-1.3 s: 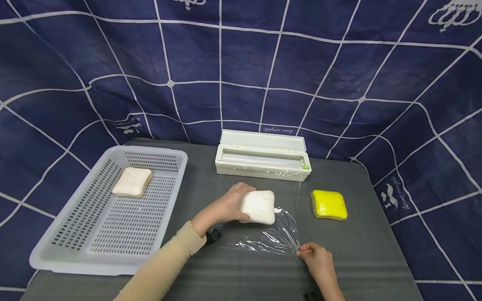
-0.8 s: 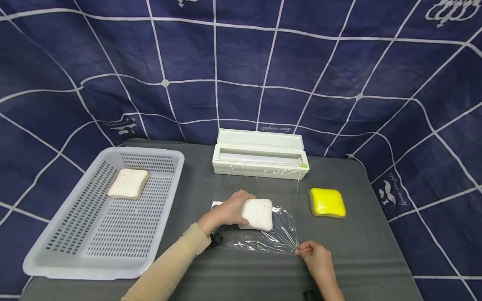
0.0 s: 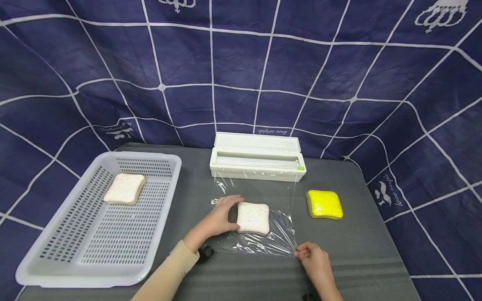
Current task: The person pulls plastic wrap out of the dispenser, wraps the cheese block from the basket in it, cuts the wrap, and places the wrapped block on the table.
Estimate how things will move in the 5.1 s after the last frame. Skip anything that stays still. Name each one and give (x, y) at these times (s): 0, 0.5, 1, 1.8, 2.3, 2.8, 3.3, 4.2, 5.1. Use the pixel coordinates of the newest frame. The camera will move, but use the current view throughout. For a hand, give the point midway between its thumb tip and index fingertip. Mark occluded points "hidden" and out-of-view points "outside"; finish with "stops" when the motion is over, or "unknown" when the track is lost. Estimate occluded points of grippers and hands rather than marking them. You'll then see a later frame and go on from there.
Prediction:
clear plastic wrap sheet: (252, 216) (252, 216) (252, 217) (253, 213) (254, 207) stops
left hand: (238, 216) (218, 248) (211, 256) (211, 243) (213, 226) (214, 221) (217, 221) (212, 220) (212, 221)
right hand: (296, 257) (291, 256) (288, 260) (291, 250) (292, 228) (283, 233) (280, 225) (284, 225) (283, 227)

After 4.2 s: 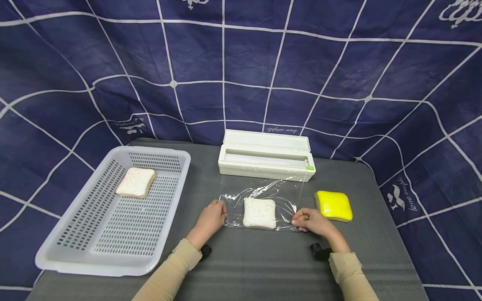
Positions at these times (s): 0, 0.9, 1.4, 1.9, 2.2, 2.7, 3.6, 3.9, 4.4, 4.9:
white speckled cheese block: (260, 213) (260, 213) (260, 213) (259, 213) (259, 212) (262, 201) (262, 190) (262, 189) (262, 187) (262, 184)
clear plastic wrap sheet: (261, 203) (261, 203) (260, 203) (260, 203) (261, 202) (263, 194) (263, 186) stops
left hand: (219, 217) (219, 218) (229, 221) (237, 228) (238, 227) (243, 206) (243, 184) stops
right hand: (291, 225) (290, 227) (283, 231) (273, 231) (272, 230) (275, 211) (278, 188) (277, 188) (274, 189) (273, 185)

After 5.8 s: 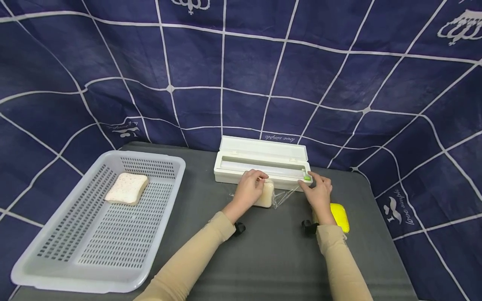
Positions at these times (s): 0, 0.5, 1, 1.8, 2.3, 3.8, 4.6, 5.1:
green cutter slider: (307, 178) (307, 178) (307, 178) (307, 180) (296, 176) (232, 169) (218, 168) (219, 167)
left hand: (264, 180) (286, 181) (296, 180) (302, 181) (297, 178) (227, 169) (209, 168) (218, 178)

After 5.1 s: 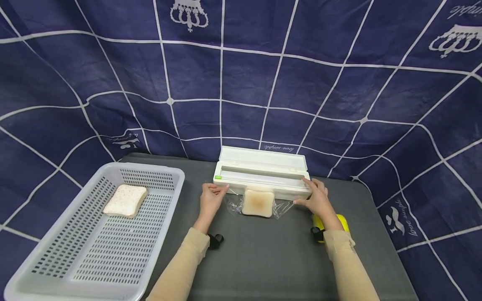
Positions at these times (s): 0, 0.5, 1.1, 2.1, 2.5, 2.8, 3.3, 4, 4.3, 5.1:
white speckled cheese block: (258, 202) (258, 202) (258, 202) (258, 202) (258, 202) (258, 202) (258, 202) (258, 204) (256, 210) (253, 231)
clear plastic wrap sheet: (259, 201) (259, 201) (259, 201) (258, 201) (258, 201) (258, 202) (258, 202) (258, 204) (256, 210) (254, 230)
left hand: (217, 188) (222, 188) (224, 189) (211, 189) (220, 193) (225, 197) (226, 196) (234, 199) (234, 203) (227, 218)
right hand: (298, 192) (291, 200) (289, 198) (291, 201) (298, 201) (293, 204) (287, 204) (280, 205) (277, 208) (274, 224)

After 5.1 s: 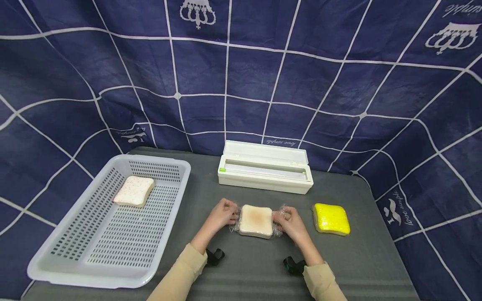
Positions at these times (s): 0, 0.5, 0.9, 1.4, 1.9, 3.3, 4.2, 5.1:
left hand: (232, 208) (226, 218) (226, 214) (241, 213) (248, 222) (246, 214) (243, 222) (243, 223)
right hand: (276, 215) (267, 220) (264, 221) (262, 221) (261, 221) (264, 220) (271, 224) (254, 220)

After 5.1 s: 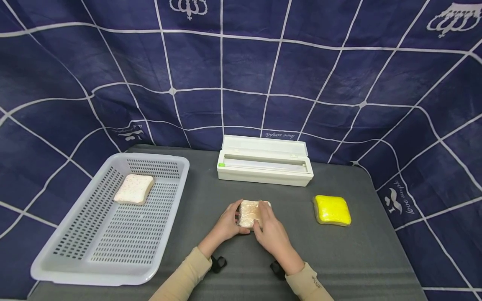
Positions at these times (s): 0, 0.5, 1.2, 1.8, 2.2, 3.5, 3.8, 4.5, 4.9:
white speckled cheese block: (255, 214) (255, 214) (256, 214) (255, 215) (256, 215) (259, 210) (260, 219) (262, 220) (307, 229)
clear plastic wrap sheet: (255, 214) (255, 214) (256, 214) (255, 215) (256, 215) (259, 210) (260, 219) (262, 220) (307, 229)
left hand: (244, 218) (244, 217) (238, 223) (255, 232) (234, 212) (241, 205) (240, 215) (231, 213) (227, 209)
right hand: (254, 214) (248, 215) (268, 215) (269, 213) (270, 214) (274, 209) (269, 220) (267, 220) (313, 230)

